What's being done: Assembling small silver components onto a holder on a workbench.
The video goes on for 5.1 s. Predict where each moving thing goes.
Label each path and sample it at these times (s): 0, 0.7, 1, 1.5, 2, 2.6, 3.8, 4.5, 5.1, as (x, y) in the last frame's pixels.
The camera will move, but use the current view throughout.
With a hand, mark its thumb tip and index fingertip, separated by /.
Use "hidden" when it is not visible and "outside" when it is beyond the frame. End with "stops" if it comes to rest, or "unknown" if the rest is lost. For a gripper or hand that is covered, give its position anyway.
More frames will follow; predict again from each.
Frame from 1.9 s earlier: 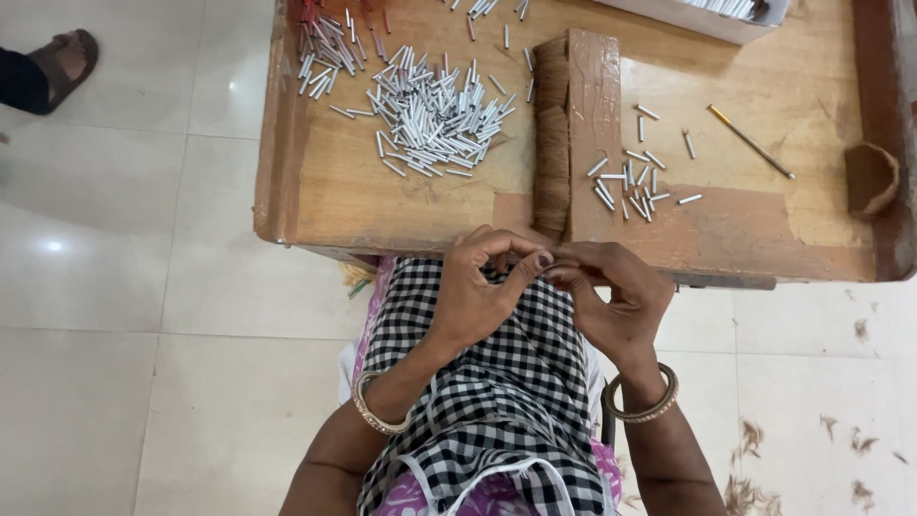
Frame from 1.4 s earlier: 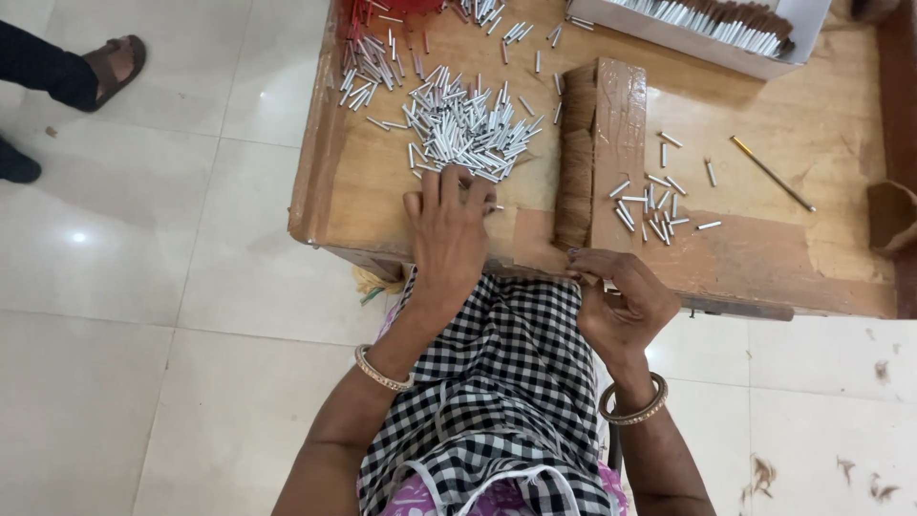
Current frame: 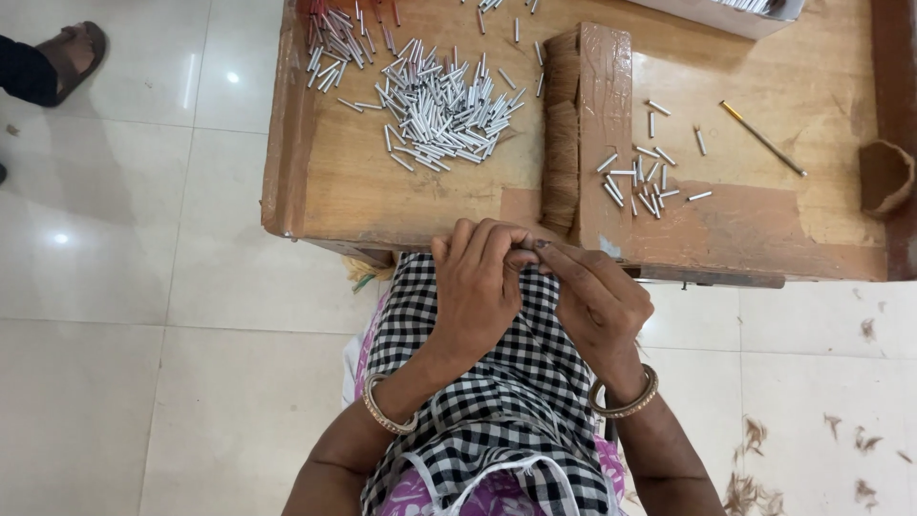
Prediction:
small silver tube: (533, 251) (534, 258) (547, 266) (549, 271) (558, 279) hidden hidden hidden hidden
tuft of brown bristles: hidden hidden hidden hidden hidden hidden (579, 230) (559, 252) (538, 243)
left hand: (523, 250)/(520, 242) (519, 253)/(521, 251) (516, 267)/(522, 263) (520, 266)/(528, 268) (529, 270)/(539, 277) (539, 237)/(526, 172) (564, 226)/(559, 219) (551, 252)/(549, 243) (498, 237)/(503, 229)
right hand: (564, 263)/(551, 243) (558, 258)/(555, 241) (562, 266)/(560, 257) (564, 263)/(565, 263) (582, 273)/(575, 272) (575, 212)/(581, 198) (586, 236)/(599, 206) (577, 249)/(564, 241) (557, 251)/(557, 245)

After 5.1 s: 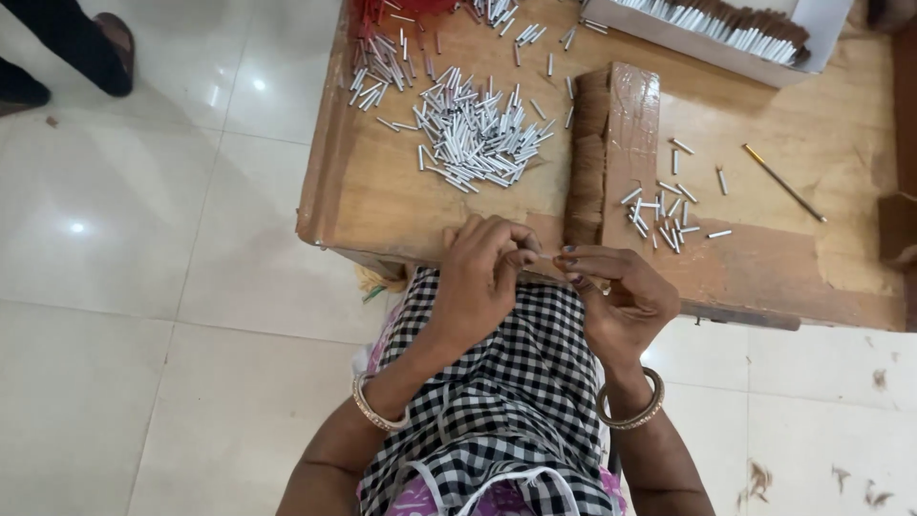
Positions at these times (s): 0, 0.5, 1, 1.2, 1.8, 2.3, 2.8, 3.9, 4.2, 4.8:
small silver tube: (539, 257) (571, 275) (555, 265) (555, 268) (551, 264) (569, 281) (568, 284) hidden hidden hidden
tuft of brown bristles: (559, 262) (584, 276) hidden hidden hidden hidden hidden hidden hidden hidden
tuft of brown bristles: hidden hidden hidden hidden hidden hidden hidden hidden (591, 244) (593, 271)
left hand: (520, 254)/(526, 246) (551, 267)/(555, 264) (538, 260)/(538, 256) (535, 258)/(537, 256) (531, 264)/(536, 259) (546, 274)/(554, 274) (541, 275)/(549, 281) (565, 232)/(566, 210) (575, 232)/(580, 211) (580, 268)/(582, 264)
right hand: (577, 272)/(578, 266) (600, 273)/(597, 270) (586, 276)/(574, 258) (581, 278)/(569, 254) (566, 281)/(564, 275) (582, 281)/(584, 276) (590, 292)/(589, 278) (580, 231)/(583, 224) (605, 252)/(608, 243) (628, 266)/(617, 258)

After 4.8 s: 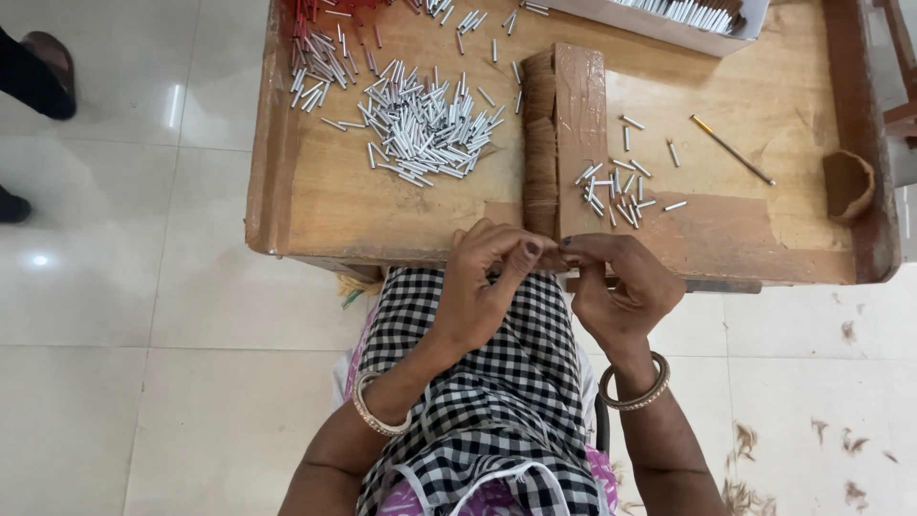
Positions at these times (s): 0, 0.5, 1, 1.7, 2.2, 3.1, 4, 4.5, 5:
small silver tube: hidden hidden (448, 196) (555, 264) (544, 259) (424, 209) stops
tuft of brown bristles: (556, 255) (529, 254) (533, 258) (560, 265) (550, 262) (483, 232) (481, 226) (498, 242) (520, 259)
left hand: (542, 254)/(545, 249) (451, 218)/(450, 210) (437, 194)/(440, 186) (536, 258)/(535, 257) (519, 252)/(520, 249) (433, 231)/(431, 203) (467, 277)/(426, 215) (492, 241)/(487, 240) (502, 255)/(505, 257)
right hand: (590, 246)/(578, 240) (558, 251)/(539, 246) (546, 257)/(538, 246) (573, 256)/(571, 256) (579, 262)/(562, 252) (508, 245)/(490, 203) (511, 237)/(489, 193) (510, 231)/(512, 231) (555, 256)/(536, 248)

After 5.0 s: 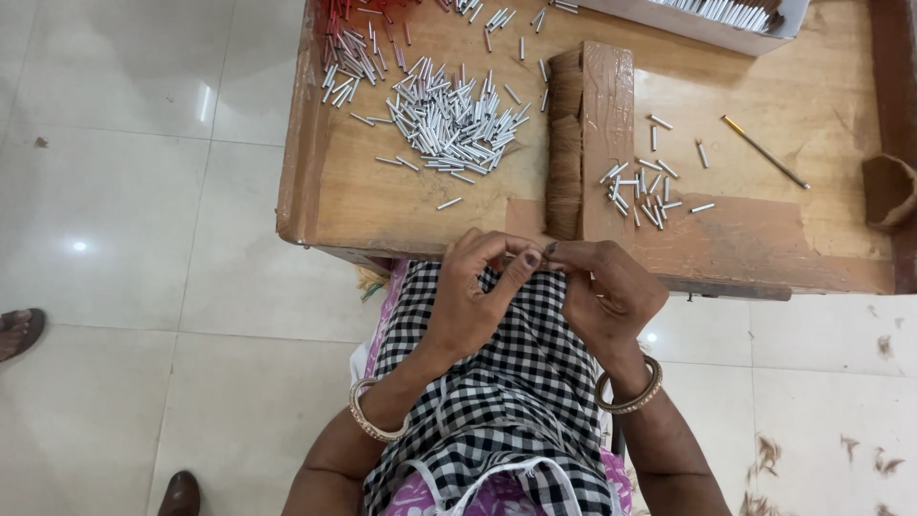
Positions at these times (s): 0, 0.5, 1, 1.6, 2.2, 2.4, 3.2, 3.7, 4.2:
small silver tube: (449, 204) (449, 204) (548, 266) (551, 260) (548, 259) (546, 263) (488, 229) (462, 213) (462, 213)
left hand: (528, 253)/(530, 256) (478, 217)/(471, 209) (539, 266)/(538, 264) (530, 255)/(527, 251) (526, 254)/(524, 252) (531, 255)/(525, 258) (490, 230)/(487, 193) (551, 268)/(538, 211) (554, 242)/(553, 225)
right hand: (582, 258)/(563, 248) (571, 255)/(555, 250) (571, 267)/(570, 263) (577, 270)/(568, 247) (572, 269)/(561, 240) (579, 261)/(568, 257) (569, 244)/(582, 226) (569, 242)/(570, 232) (574, 248)/(580, 237)

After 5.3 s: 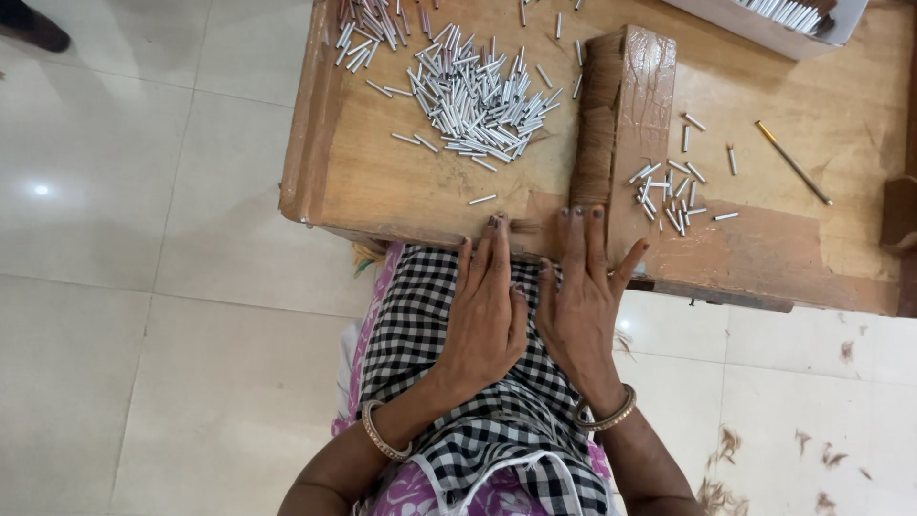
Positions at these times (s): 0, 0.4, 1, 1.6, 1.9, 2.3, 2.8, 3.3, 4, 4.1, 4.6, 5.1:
small silver tube: (481, 199) (481, 199) (481, 199) (481, 199) (481, 199) (550, 264) (552, 265) (547, 260) (538, 254) (542, 261) (560, 278) (564, 291)
tuft of brown bristles: (521, 225) (523, 224) (538, 244) (549, 269) (559, 263) (563, 264) (565, 268) hidden hidden hidden hidden hidden
left hand: (516, 290)/(494, 224) (510, 292)/(485, 222) (532, 244)/(524, 239) (546, 272)/(540, 269) (493, 216)/(483, 209) (541, 262)/(540, 261) (532, 254)/(534, 257) (518, 251)/(524, 251) (518, 255)/(523, 247) (525, 256)/(528, 253) (546, 269)/(550, 269) (542, 284)/(552, 287)
right hand: (552, 265)/(562, 217) (547, 250)/(568, 197) (565, 232)/(556, 235) (584, 269)/(568, 263) (580, 257)/(567, 256) (582, 265)/(577, 262) (588, 270)/(579, 263) (570, 269)/(561, 252) (570, 281)/(558, 271) (563, 265)/(570, 240) (583, 278)/(574, 273) (585, 288)/(581, 288)

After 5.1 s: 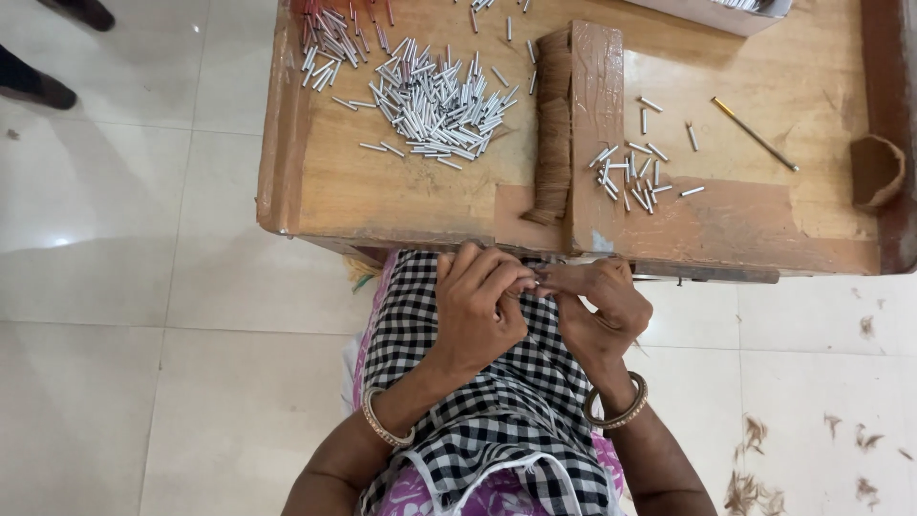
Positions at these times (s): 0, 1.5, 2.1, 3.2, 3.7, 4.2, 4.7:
small silver tube: (534, 280) (721, 135) stops
small silver tube: hidden hidden hidden hidden hidden (466, 197) (556, 262)
tuft of brown bristles: hidden (549, 208) (550, 209) (571, 238) (554, 252) (551, 247) (567, 257)
left hand: (515, 276)/(524, 278) outside/(468, 382) (513, 217)/(512, 162) (562, 232)/(556, 228) (550, 252)/(545, 244) (460, 192)/(458, 186) (548, 260)/(548, 258)
right hand: (558, 276)/(552, 276) (563, 219)/(569, 216) (564, 218)/(565, 205) (576, 245)/(591, 214) (584, 248)/(570, 241) (580, 252)/(563, 244) (587, 262)/(584, 252)

